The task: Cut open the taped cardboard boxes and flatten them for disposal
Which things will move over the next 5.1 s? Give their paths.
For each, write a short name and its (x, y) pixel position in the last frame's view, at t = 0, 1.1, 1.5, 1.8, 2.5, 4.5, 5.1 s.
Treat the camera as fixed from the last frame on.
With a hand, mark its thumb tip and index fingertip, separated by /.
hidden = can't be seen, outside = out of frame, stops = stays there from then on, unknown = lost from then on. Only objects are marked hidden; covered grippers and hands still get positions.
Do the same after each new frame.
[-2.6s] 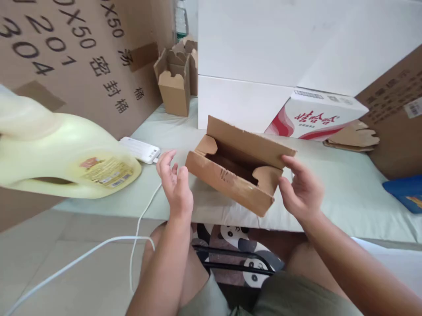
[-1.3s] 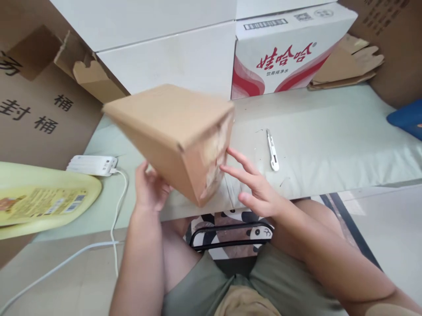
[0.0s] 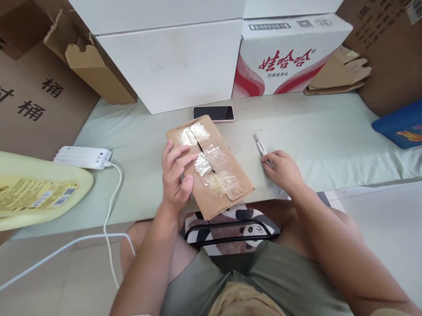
small taped cardboard box: (210, 167) (211, 166) (212, 167) (212, 166) (218, 171) (233, 179) (205, 151)
white utility knife: (263, 151) (278, 177) (284, 182) (279, 178) (323, 155) (306, 149) (284, 147)
left hand: (188, 174)/(198, 158) (190, 174)/(199, 157) (189, 175)/(199, 158) (188, 175)/(199, 157) (199, 184)/(207, 163) (208, 190)/(217, 168) (177, 162)/(177, 154)
right hand: (265, 163)/(260, 161) (283, 189)/(281, 172) (293, 189)/(285, 177) (294, 179)/(281, 171) (343, 160)/(346, 151) (292, 166)/(283, 159) (246, 167)/(236, 163)

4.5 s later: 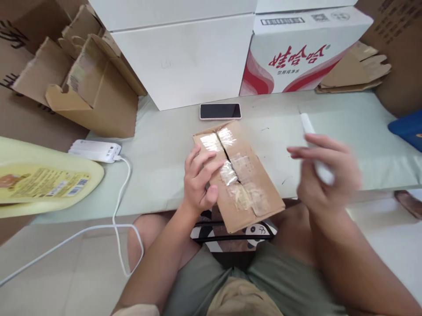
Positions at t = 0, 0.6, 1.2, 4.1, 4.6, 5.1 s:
small taped cardboard box: (239, 176) (213, 148) (222, 152) (206, 157) (231, 189) (227, 182)
white utility knife: (316, 147) (287, 138) stops
left hand: (214, 185)/(224, 165) (184, 158)/(184, 149) (198, 158)/(195, 154) unknown
right hand: (300, 165)/(292, 157) (251, 165)/(242, 161) (248, 171)/(246, 158) (273, 149)/(272, 132) (264, 155)/(258, 154) (264, 154)/(260, 155)

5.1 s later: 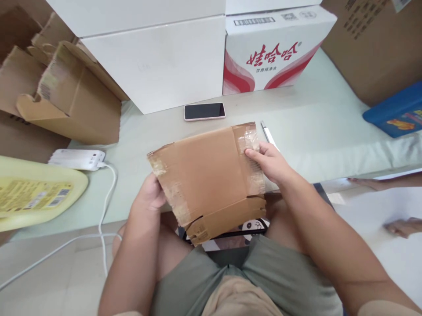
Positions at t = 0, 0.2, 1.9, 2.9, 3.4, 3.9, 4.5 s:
small taped cardboard box: (208, 180) (216, 171) (323, 68) stops
taller taped cardboard box: (67, 98) (67, 98) (67, 98) (67, 98) (3, 115) (142, 155) (175, 151)
left hand: (170, 161)/(178, 166) (175, 169)/(186, 163) (174, 153)/(174, 158) (129, 170)/(121, 163) (111, 171)/(106, 170) (68, 174)/(61, 165) (122, 161)/(145, 155)
right hand: (243, 150)/(242, 152) (250, 142)/(249, 143) (349, 78)/(354, 75) (90, 128)/(75, 129) (66, 129)/(75, 130) (152, 145)/(169, 140) (227, 152)/(237, 127)

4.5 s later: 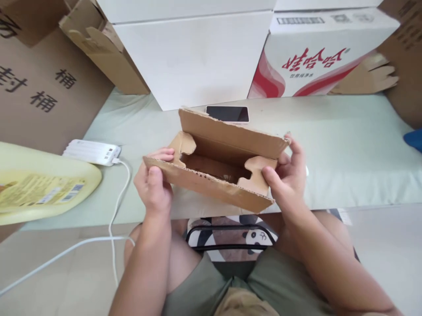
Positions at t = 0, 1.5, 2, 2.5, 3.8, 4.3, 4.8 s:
taller taped cardboard box: (216, 165) (199, 122) (203, 145) (186, 155) (198, 150) (199, 149) (202, 148)
white utility knife: (300, 153) (300, 153) (300, 153) (300, 153) (281, 153) (258, 155) (250, 156)
left hand: (151, 167)/(171, 160) (178, 154)/(191, 161) (200, 167)/(195, 189) (181, 178)/(175, 144) (183, 175)/(174, 153) (183, 172)/(183, 148) (184, 172)/(183, 148)
right hand: (262, 166)/(277, 140) (258, 193)/(244, 155) (260, 220)/(249, 181) (231, 222)/(215, 214) (265, 181)/(268, 171) (259, 177)/(254, 163) (261, 166)/(255, 157)

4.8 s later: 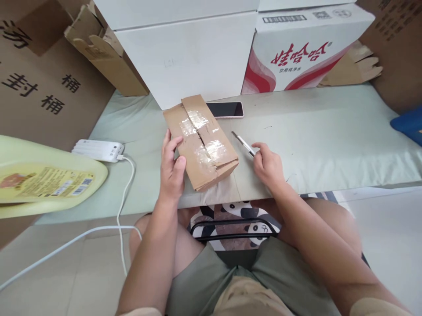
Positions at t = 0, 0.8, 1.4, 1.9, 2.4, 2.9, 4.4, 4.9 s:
taller taped cardboard box: (200, 143) (200, 142) (204, 141) (204, 141) (203, 140) (208, 141) (210, 146) (210, 149)
white utility knife: (245, 146) (254, 175) (240, 186) (236, 189) (245, 189) (320, 189) (216, 160) (220, 159)
left hand: (183, 159)/(181, 138) (185, 159)/(186, 139) (186, 156)/(187, 137) (185, 155)/(186, 137) (185, 153)/(187, 137) (189, 157)/(190, 138) (204, 175)/(212, 153) (206, 175)/(213, 154)
right hand: (255, 154)/(250, 147) (258, 192)/(251, 189) (246, 200)/(238, 194) (233, 205)/(230, 198) (230, 186)/(232, 182) (283, 196)/(293, 183) (213, 173)/(213, 167) (223, 168)/(222, 173)

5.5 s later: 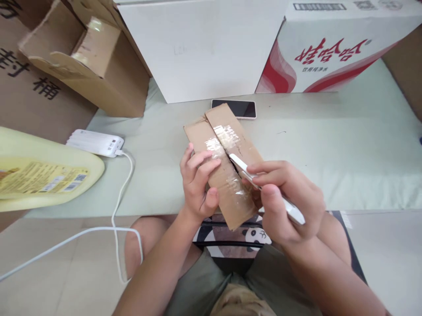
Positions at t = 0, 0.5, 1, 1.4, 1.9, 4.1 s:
taller taped cardboard box: (226, 164) (227, 162) (219, 160) (222, 158) (212, 140) (206, 147)
white utility knife: (265, 187) (297, 151) (303, 157) stops
left hand: (214, 188)/(223, 164) (210, 183)/(219, 162) (207, 172)/(211, 163) (226, 216)/(215, 171) (190, 180)/(182, 154) (148, 148)/(166, 144)
right hand: (262, 186)/(253, 195) (281, 157)/(281, 149) (268, 194)/(259, 167) (256, 193)/(261, 161) (262, 178)/(256, 165) (290, 161)/(289, 151)

